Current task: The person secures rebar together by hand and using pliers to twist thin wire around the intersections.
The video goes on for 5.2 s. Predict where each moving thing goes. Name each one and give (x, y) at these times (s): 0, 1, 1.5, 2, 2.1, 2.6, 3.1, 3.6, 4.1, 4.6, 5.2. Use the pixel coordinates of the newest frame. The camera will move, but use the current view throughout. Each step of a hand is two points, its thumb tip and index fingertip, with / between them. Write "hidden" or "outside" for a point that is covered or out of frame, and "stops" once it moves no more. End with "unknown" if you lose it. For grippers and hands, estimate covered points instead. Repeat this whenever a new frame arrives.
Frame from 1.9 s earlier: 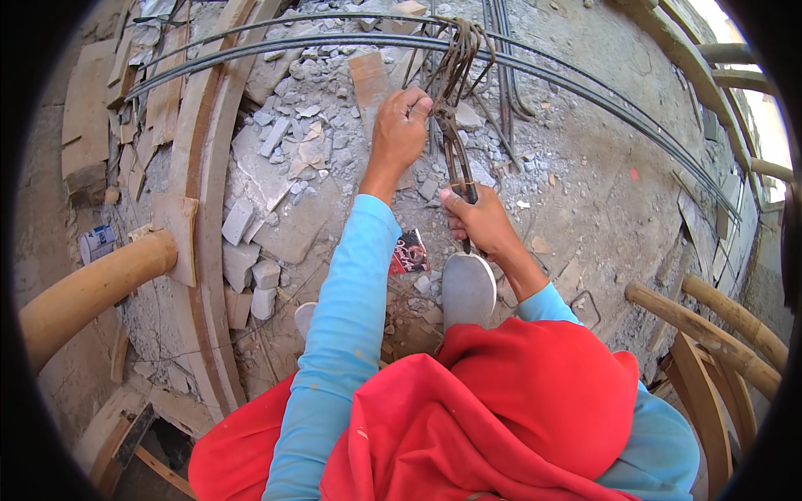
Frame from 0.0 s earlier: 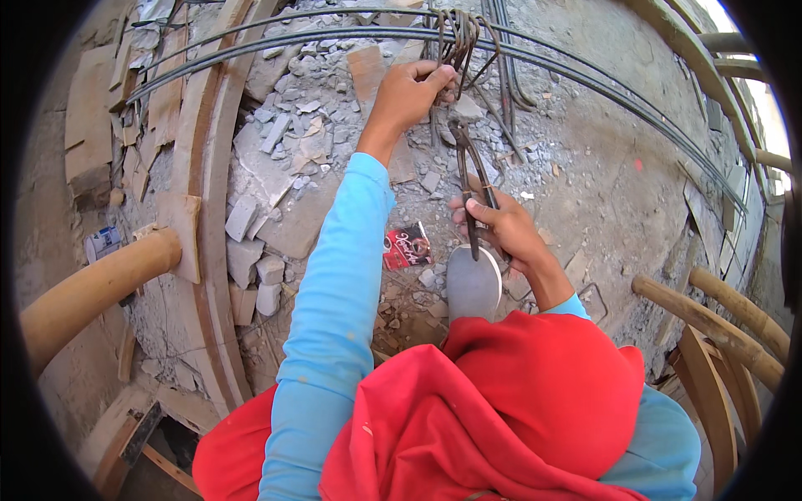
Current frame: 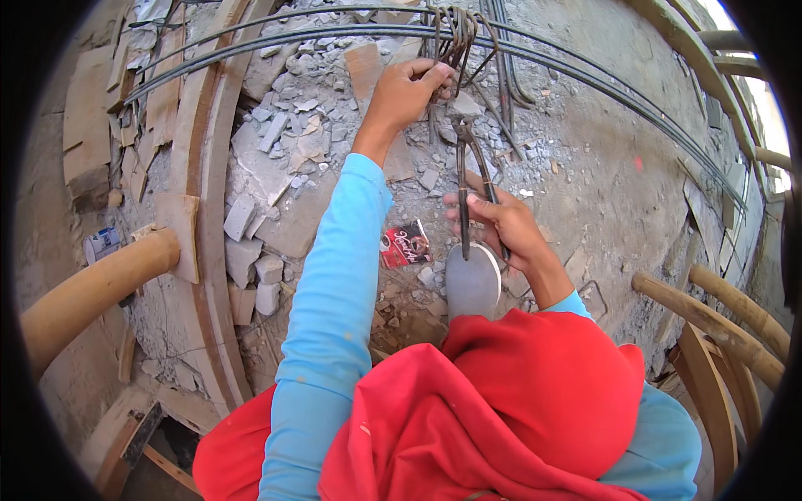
long-handled steel pincer pliers: (471, 169) (463, 159) (457, 151) (452, 150) (451, 150) (445, 150) (444, 150) (448, 159) (446, 159) (451, 149) (452, 151)
left hand: (450, 75)/(452, 76) (407, 106)/(401, 82) (414, 106)/(411, 89) (407, 107)/(409, 89) (409, 106)/(410, 89) (413, 108)/(414, 90) (410, 107)/(419, 89) (413, 104)/(423, 88) (411, 105)/(419, 89) (410, 102)/(417, 87) (410, 100)/(424, 87)
right hand: (470, 200)/(461, 181) (462, 184)/(459, 161) (455, 171)/(451, 152) (451, 168)/(445, 151) (447, 170)/(443, 153) (435, 173)/(432, 174) (436, 165)/(441, 188) (445, 183)/(432, 179) (445, 167)/(429, 163) (449, 154)/(430, 162) (472, 153)/(465, 175)

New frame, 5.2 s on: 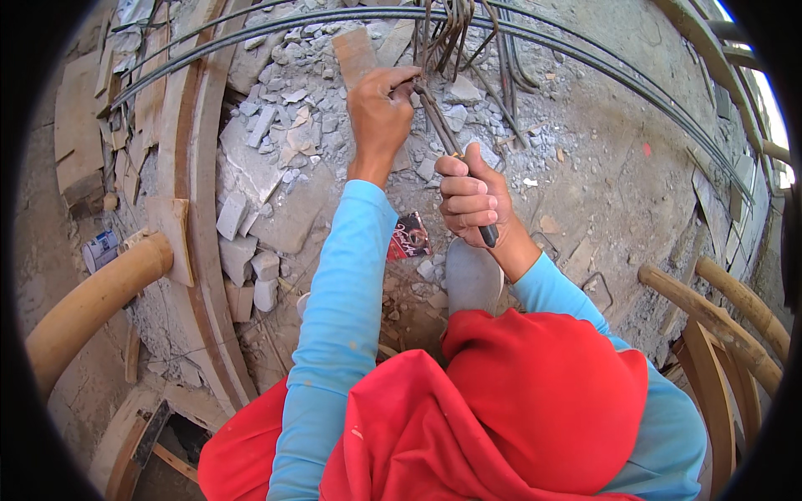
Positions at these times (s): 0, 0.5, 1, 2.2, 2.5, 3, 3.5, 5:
long-handled steel pincer pliers: (447, 139) (460, 138) (459, 142) (459, 141) (458, 139) (457, 143) (477, 154) (471, 150)
single rusty rebar stirrup: hidden hidden hidden hidden hidden (417, 35) (387, 28) (405, 32)
left hand: (401, 84)/(415, 70) (401, 79)/(413, 65) (406, 87)/(407, 73) (412, 90)/(410, 78) (415, 91)/(412, 76) (403, 66)/(413, 53) (383, 44)/(383, 51) (447, 69)/(436, 67)
right hand: (469, 141)/(462, 165) (475, 145)/(473, 170) (452, 164)/(440, 167) (452, 160)/(453, 138) (450, 161)/(452, 129) (456, 160)/(443, 149) (479, 174)/(466, 156) (465, 180)/(466, 149)

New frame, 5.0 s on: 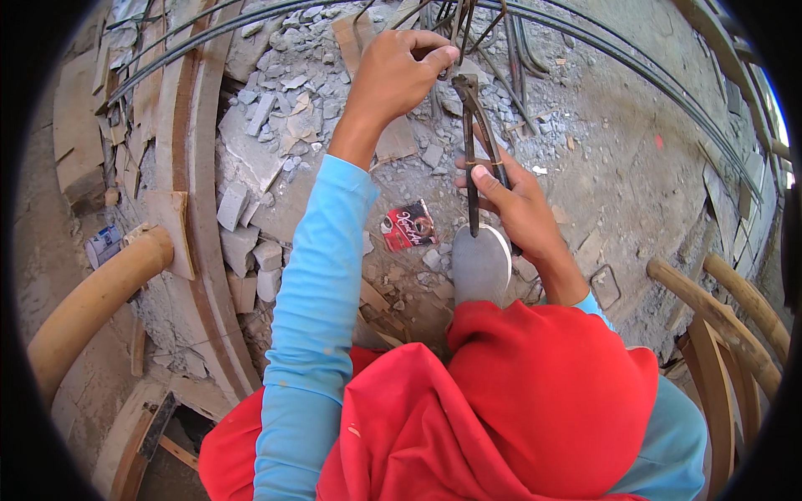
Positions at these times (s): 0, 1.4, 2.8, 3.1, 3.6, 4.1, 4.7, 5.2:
long-handled steel pincer pliers: (480, 138) (465, 155) (504, 150) stops
single rusty rebar stirrup: (409, 15) hidden hidden hidden hidden (426, 10) (428, 13) (426, 18)
thin tie wire: hidden hidden hidden hidden (438, 72) (429, 69) (422, 68) (418, 52)
left hand: (455, 53)/(443, 51) (448, 49)/(441, 50) (439, 64)/(436, 46) (420, 66)/(426, 43) (434, 65)/(414, 59) (415, 69)/(410, 65) (417, 65)/(391, 56) (413, 42)/(383, 32)
right hand: (473, 169)/(474, 136) (454, 194)/(467, 201) (448, 43)/(452, 43) (452, 46)/(456, 49) (450, 42)/(453, 45) (440, 51)/(444, 50) (429, 73)/(430, 44) (415, 83)/(423, 46)

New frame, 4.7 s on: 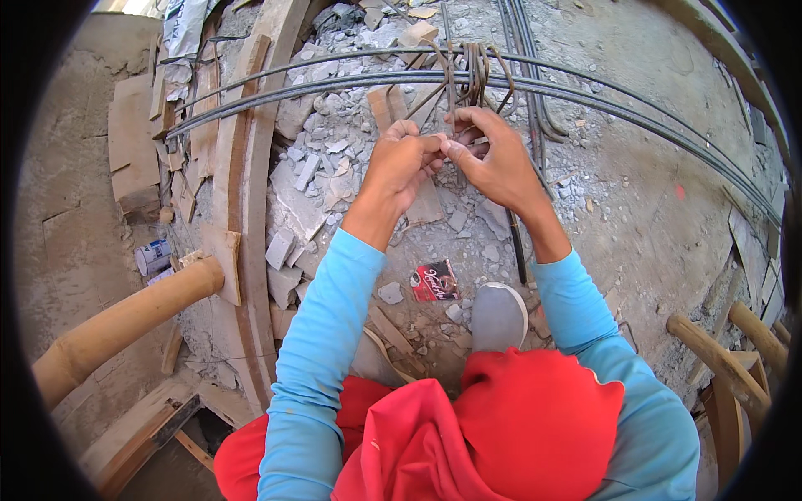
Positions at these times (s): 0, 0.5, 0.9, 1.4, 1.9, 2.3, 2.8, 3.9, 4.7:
long-handled steel pincer pliers: (518, 232) (518, 232) hidden hidden hidden hidden hidden (528, 209) (498, 201)
thin tie wire: (445, 142) (440, 128) (446, 127) (440, 125) (447, 135) (441, 136) (439, 150) (439, 149) (449, 147)
left hand: (440, 138)/(418, 130) (435, 119)/(408, 110) (443, 118)/(422, 106) (432, 117)/(418, 95) (447, 124)/(443, 118) (431, 121)/(423, 111) (427, 145)/(424, 142) (428, 154)/(432, 137) (432, 153)/(436, 135)
right hand: (450, 148)/(451, 119) (438, 157)/(445, 121) (450, 150)/(456, 125) (454, 148)/(459, 121) (451, 146)/(457, 126) (452, 143)/(457, 132) (448, 148)/(452, 133) (530, 241)/(532, 226) (507, 238)/(508, 219)

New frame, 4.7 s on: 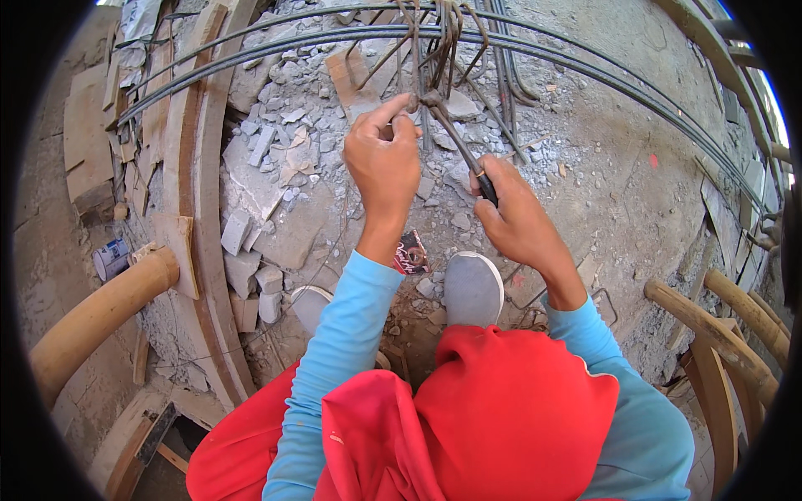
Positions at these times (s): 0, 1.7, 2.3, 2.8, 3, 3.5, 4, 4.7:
long-handled steel pincer pliers: (471, 163) (467, 191) (450, 204) (458, 205) stops
bunch of rusty rebar stirrups: (447, 44) (447, 44) (447, 44) (447, 44) (447, 44) (447, 44) (434, 51) (427, 51)
single rusty rebar stirrup: (415, 53) (408, 38) (408, 38) (408, 38) (408, 38) (408, 38) (397, 33) (403, 29)
thin tie wire: (416, 108) (417, 148) hidden hidden hidden hidden hidden hidden
left hand: (398, 114)/(402, 97) (409, 159)/(406, 142) (401, 85)/(399, 84) (335, 177)/(325, 167) (266, 187)/(269, 166) (350, 98)/(349, 69) (421, 53)/(429, 68) (449, 62)/(458, 61)
right hand: (482, 202)/(482, 182) (461, 214)/(463, 199) (456, 215)/(455, 184) (493, 124)/(491, 99) (533, 92)/(533, 71) (534, 109)/(536, 89) (435, 61)/(429, 67) (446, 36)/(441, 41)

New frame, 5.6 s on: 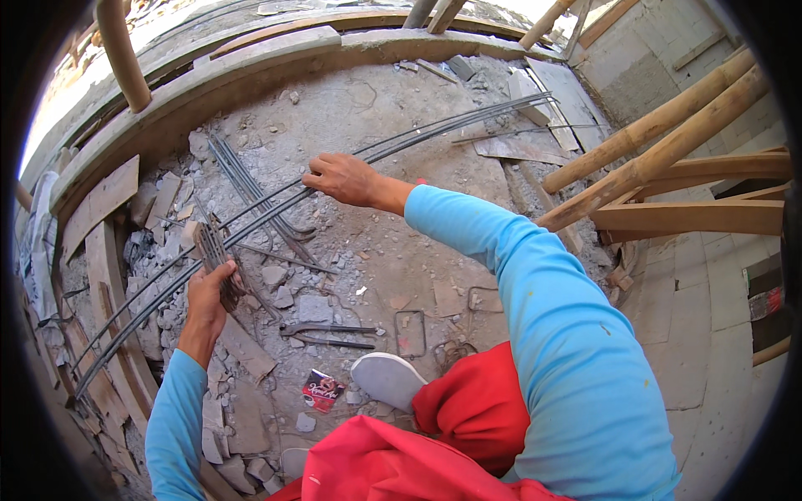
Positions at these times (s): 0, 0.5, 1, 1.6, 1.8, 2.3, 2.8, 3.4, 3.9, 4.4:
bunch of rusty rebar stirrups: (217, 261) (211, 249) (195, 266) (194, 265) (197, 281) (190, 282) (193, 282) (196, 282) (194, 283) (189, 286)
bundle of long steel rebar rods: (298, 192) (270, 201) (251, 216) (294, 194) (294, 195) (294, 193) (296, 193) (291, 197) (268, 208) (241, 225)
left hand: (230, 263)/(231, 258) (227, 246)/(227, 242) (213, 257)/(212, 256) (203, 265)/(201, 261) (204, 277)/(202, 273) (199, 282)/(199, 278) (198, 281)/(199, 277) (201, 287)/(201, 283) stops
right hand: (319, 186)/(313, 181) (316, 178)/(310, 174) (318, 177)/(308, 176) (320, 189)/(319, 185) (323, 200)/(320, 195) (327, 222)/(316, 220) (325, 208)/(315, 207) (320, 207)/(311, 203) (307, 204)/(313, 193) (306, 176)/(305, 173)

